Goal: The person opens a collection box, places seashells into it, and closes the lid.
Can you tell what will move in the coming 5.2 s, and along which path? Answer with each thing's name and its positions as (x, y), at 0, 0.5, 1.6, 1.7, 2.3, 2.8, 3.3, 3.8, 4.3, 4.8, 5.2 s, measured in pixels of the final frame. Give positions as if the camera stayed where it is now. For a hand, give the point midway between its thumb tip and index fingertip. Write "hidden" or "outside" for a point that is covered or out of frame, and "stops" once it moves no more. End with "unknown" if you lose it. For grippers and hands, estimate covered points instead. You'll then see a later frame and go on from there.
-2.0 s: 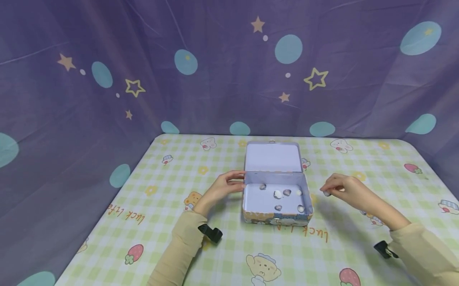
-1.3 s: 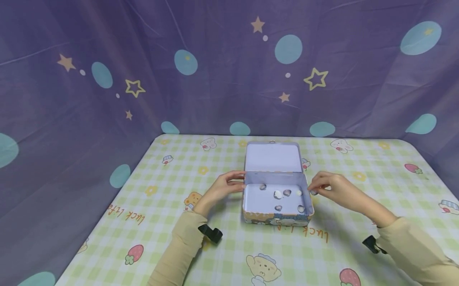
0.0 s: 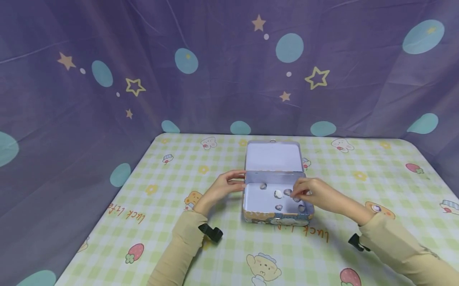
small white seashell: (296, 199) (290, 210) stops
small gray and white seashell: hidden hidden hidden hidden (376, 208) (376, 208) (376, 208) (375, 208) (376, 208) (375, 208) (366, 201)
right hand: (289, 198) (288, 198) (335, 189) (340, 189) (362, 194) (369, 202) (370, 207) (368, 208) (368, 210) (367, 207) (359, 200)

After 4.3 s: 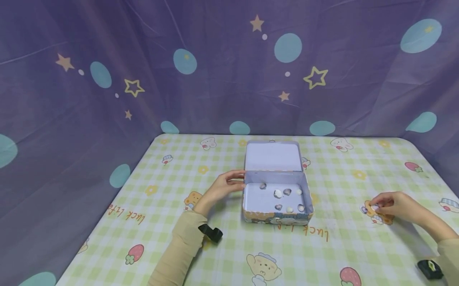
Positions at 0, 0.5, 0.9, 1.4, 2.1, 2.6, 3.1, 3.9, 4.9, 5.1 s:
small gray and white seashell: (375, 207) (374, 207) (366, 200) (351, 192) (336, 185) (323, 179) (307, 175) (288, 176) (273, 188) (271, 190)
right hand: (367, 209) (366, 206) (358, 199) (344, 191) (330, 184) (316, 178) (301, 175) (281, 177) (268, 188) (267, 190)

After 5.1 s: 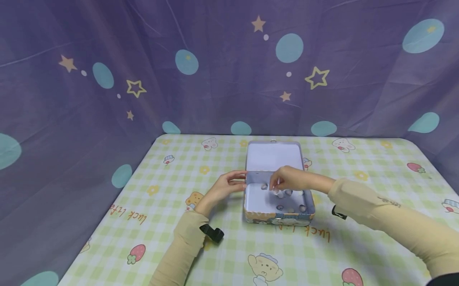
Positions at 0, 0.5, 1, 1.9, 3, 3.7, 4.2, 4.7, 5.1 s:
small gray and white seashell: (273, 191) (262, 207) stops
right hand: (268, 191) (272, 189) (288, 184) (327, 186) (357, 200) (362, 209) (358, 210) (356, 212) (356, 213)

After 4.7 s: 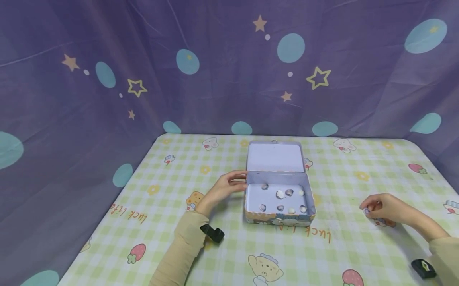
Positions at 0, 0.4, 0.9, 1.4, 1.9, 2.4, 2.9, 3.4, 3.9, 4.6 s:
small purple and white seashell: (367, 211) (368, 212) (356, 206) (346, 198) (335, 190) (320, 186) (309, 188) (302, 190) (297, 193) (301, 210)
right hand: (357, 212) (357, 213) (347, 205) (337, 197) (325, 191) (311, 187) (301, 189) (293, 191) (290, 192) (295, 182)

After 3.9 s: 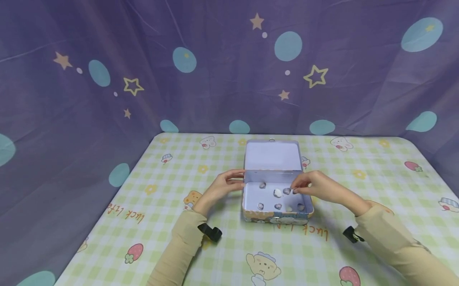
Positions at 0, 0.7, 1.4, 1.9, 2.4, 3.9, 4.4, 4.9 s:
hinged tin box with bear pictures: (276, 183) (276, 183) (276, 183) (276, 183) (276, 182) (278, 180) (279, 185) (279, 193)
small purple and white seashell: (295, 191) (298, 209) stops
left hand: (240, 178) (240, 177) (234, 159) (238, 153) (240, 154) (237, 147) (236, 154) (238, 170)
right hand: (288, 191) (292, 181) (300, 158) (301, 155) (299, 157) (304, 153) (305, 160) (304, 171)

